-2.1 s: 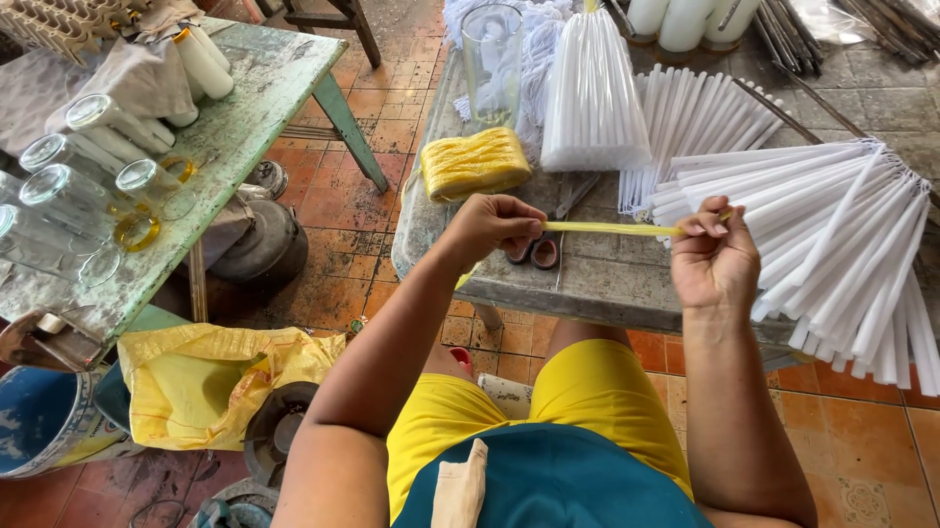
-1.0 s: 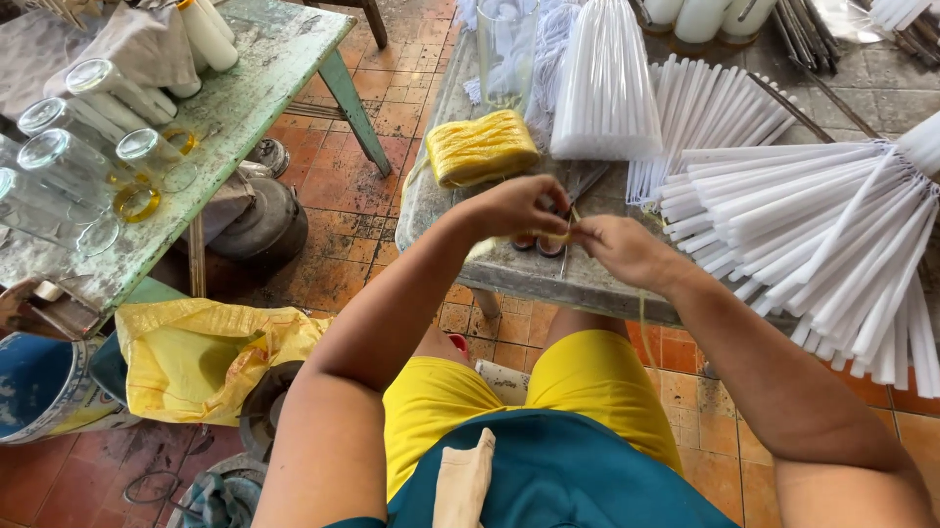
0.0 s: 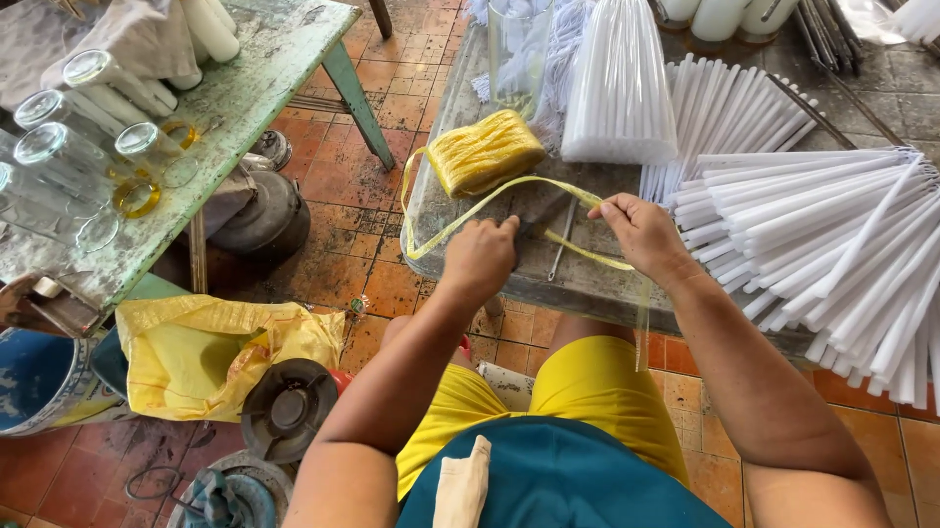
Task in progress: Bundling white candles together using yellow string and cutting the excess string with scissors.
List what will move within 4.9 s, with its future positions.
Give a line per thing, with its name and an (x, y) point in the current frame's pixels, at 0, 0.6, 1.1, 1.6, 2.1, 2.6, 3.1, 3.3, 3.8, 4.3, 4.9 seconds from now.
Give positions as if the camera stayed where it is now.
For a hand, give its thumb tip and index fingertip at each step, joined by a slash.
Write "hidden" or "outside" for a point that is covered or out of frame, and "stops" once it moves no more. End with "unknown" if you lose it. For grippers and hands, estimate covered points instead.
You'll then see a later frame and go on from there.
black-handled scissors: (538, 224) (512, 269) (528, 256) (549, 240) (571, 247) stops
yellow string strips: (596, 205) (586, 208) (574, 230) (692, 275) (665, 299) (562, 271) (535, 261) (525, 255) (535, 250) (536, 242) (538, 256)
left hand: (506, 246)/(509, 230) (503, 319)/(501, 283) (515, 300)/(524, 260) (526, 268)/(531, 239) (546, 224)/(526, 222) (524, 212)/(523, 210) (475, 277)/(473, 276) (490, 237)/(491, 226) (521, 228)/(519, 216) (540, 227)/(529, 184) (538, 230)/(538, 214)
right hand: (607, 213)/(594, 219) (598, 212)/(582, 222) (580, 221)/(565, 230) (713, 206)/(689, 205) (690, 233)/(675, 240) (557, 230)/(547, 236) (530, 211)/(520, 204) (507, 233)/(502, 230) (524, 231)/(517, 229) (552, 212)/(530, 217) (551, 205)/(525, 214)

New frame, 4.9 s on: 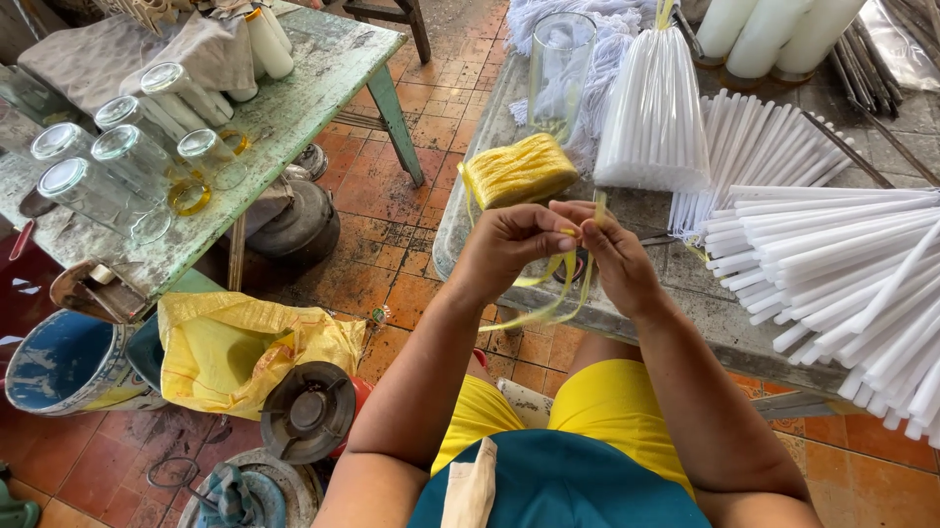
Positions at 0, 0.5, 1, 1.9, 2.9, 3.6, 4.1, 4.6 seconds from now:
black-handled scissors: (649, 241) (649, 241) (649, 241) (649, 241) (649, 241) (596, 246) (533, 317) (556, 268)
yellow string strips: (574, 264) (570, 262) (557, 235) (627, 305) (636, 289) (698, 277) (699, 290) (682, 309)
left hand: (577, 238)/(577, 223) (588, 241)/(585, 206) (557, 213)/(552, 201) (661, 386)/(639, 392) (680, 425)/(664, 418) (572, 260)/(578, 243) (538, 363)/(542, 331) (562, 308)/(571, 277)
right hand: (590, 216)/(563, 225) (575, 233)/(555, 227) (607, 257)/(575, 249) (612, 261)/(610, 279) (585, 210)/(581, 225) (606, 200)/(605, 216) (611, 201)/(610, 215) (593, 220)/(594, 223)

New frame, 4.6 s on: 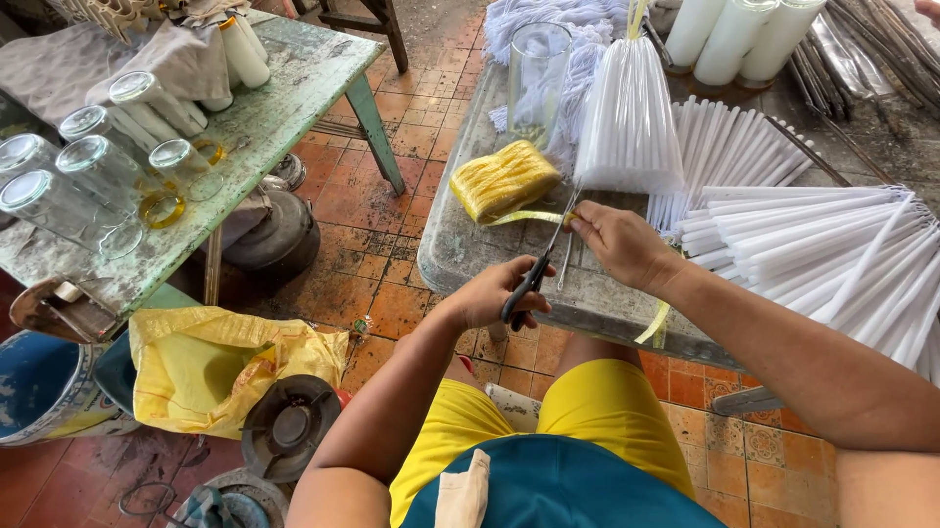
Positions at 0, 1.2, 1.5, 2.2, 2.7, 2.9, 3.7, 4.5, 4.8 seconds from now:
black-handled scissors: (542, 264) (602, 255) (613, 266) stops
roll of yellow string: (504, 180) (504, 180) (504, 180) (496, 175) (487, 179) (487, 179) (504, 205) (500, 178) (500, 178)
yellow string strips: (661, 305) (688, 276) (677, 281) (578, 273) (563, 243) (571, 242) (712, 224) (689, 227) (675, 183)
left hand: (546, 308)/(554, 278) (572, 250)/(563, 264) (473, 242)/(473, 248) (548, 221)/(545, 212) (580, 205)/(571, 195) (554, 198)/(550, 186) (473, 225)/(503, 190) (741, 170)/(740, 134) (664, 200)/(677, 191)
right hand: (573, 221)/(574, 224) (678, 179)/(656, 187) (669, 192)/(648, 200) (598, 206)/(572, 197) (602, 193)/(564, 181) (613, 193)/(583, 200) (814, 151)/(773, 175) (741, 137)/(716, 134) (745, 149)/(709, 163)

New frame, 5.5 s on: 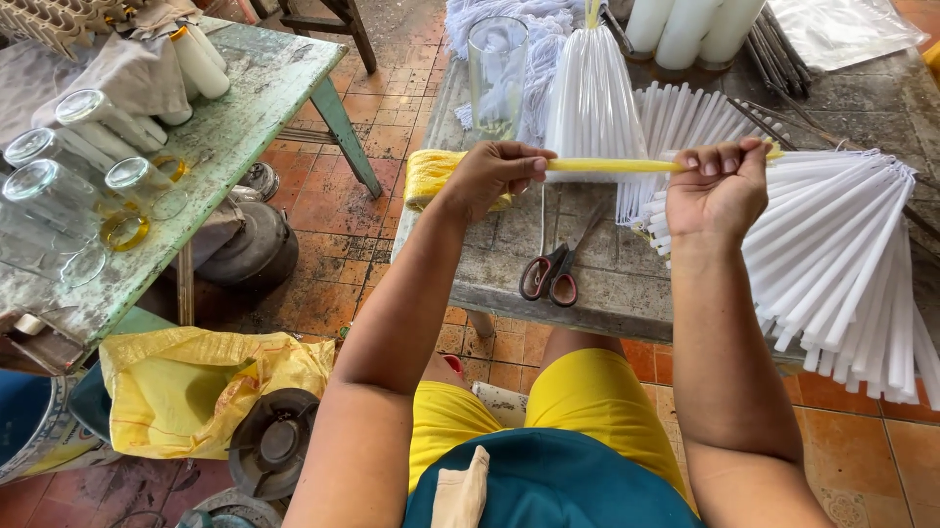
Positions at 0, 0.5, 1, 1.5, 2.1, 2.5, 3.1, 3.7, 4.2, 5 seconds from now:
black-handled scissors: (562, 261) (562, 261) (562, 261) (562, 261) (562, 261) (562, 261) (576, 251) (517, 297) (527, 253) (500, 241)
yellow string strips: (614, 166) (638, 183) (622, 219) (654, 211) (651, 229) (643, 236) (656, 222) (659, 224) (637, 243) (679, 239)
left hand: (546, 166)/(552, 156) (566, 174)/(568, 169) (582, 190)/(585, 177) (565, 216)/(562, 206) (585, 204)/(588, 153) (584, 202)/(588, 190) (566, 281)/(560, 268) (527, 345)/(531, 314) (539, 293)/(547, 251) (490, 271)/(490, 233)
right hand: (758, 138)/(747, 147) (798, 162)/(783, 169) (579, 203)/(598, 144) (608, 179)/(618, 204) (597, 200)/(590, 213) (583, 202)/(581, 221) (609, 158)/(598, 187) (614, 160)/(604, 190) (586, 205)/(582, 236) (696, 140)/(673, 157)

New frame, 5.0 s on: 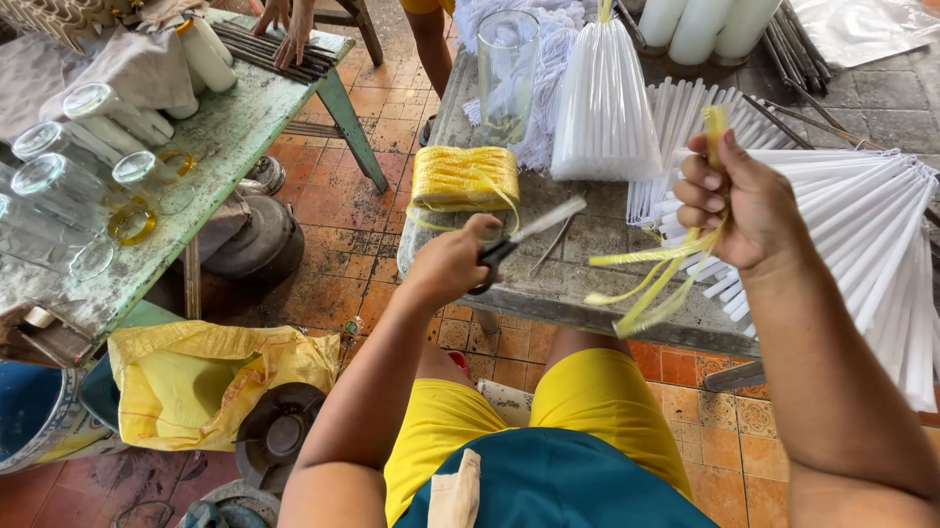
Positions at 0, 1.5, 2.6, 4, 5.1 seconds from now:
yellow string strips: (693, 242) (554, 277) (572, 262) (609, 244) (601, 273)
left hand: (497, 270)/(497, 232) (529, 221)/(520, 215) (546, 244)/(537, 232) (513, 302)/(518, 294) (413, 279)/(402, 273)
right hand: (714, 140)/(690, 157) (521, 238)/(527, 231) (547, 233)/(553, 214) (606, 178)/(616, 173) (638, 193)/(635, 198)

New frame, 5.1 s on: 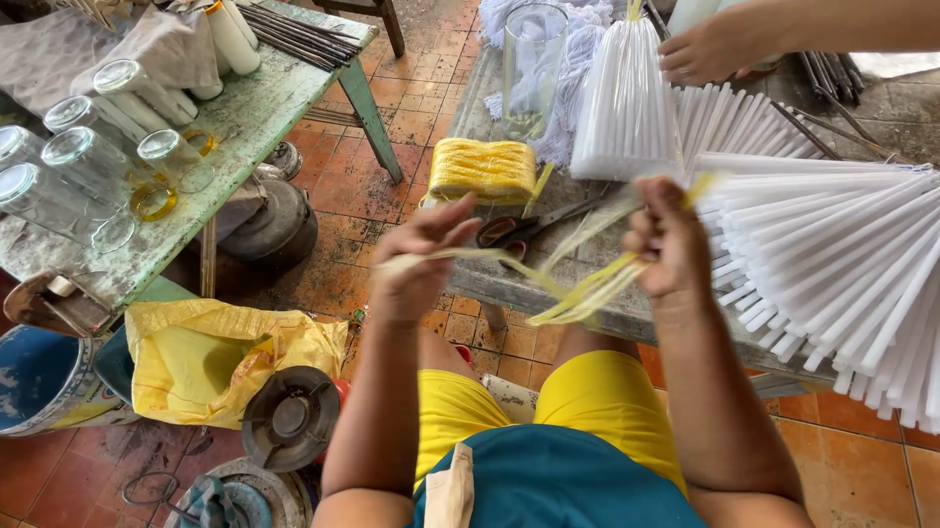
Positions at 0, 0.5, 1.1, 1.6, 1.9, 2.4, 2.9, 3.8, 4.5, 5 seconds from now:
yellow string strips: (617, 267) (600, 272) (580, 276) (541, 272) (542, 273) (547, 271) (523, 269) (535, 278) (532, 265) (537, 256)
left hand: (430, 263)/(420, 256) (508, 274)/(502, 271) (555, 256)/(541, 210) (559, 233)/(552, 220) (513, 223)/(516, 222) (412, 207)/(422, 209) (525, 244)/(520, 226) (544, 254)/(534, 251) (562, 256)/(549, 234) (556, 255)/(546, 231)
right hand: (658, 190)/(654, 195) (581, 227)/(586, 218) (546, 227)/(549, 227) (527, 245)/(532, 234) (558, 238)/(545, 241) (594, 222)/(569, 221) (535, 256)/(519, 252) (539, 263)/(537, 242) (564, 244)/(574, 230) (568, 238)/(574, 209)

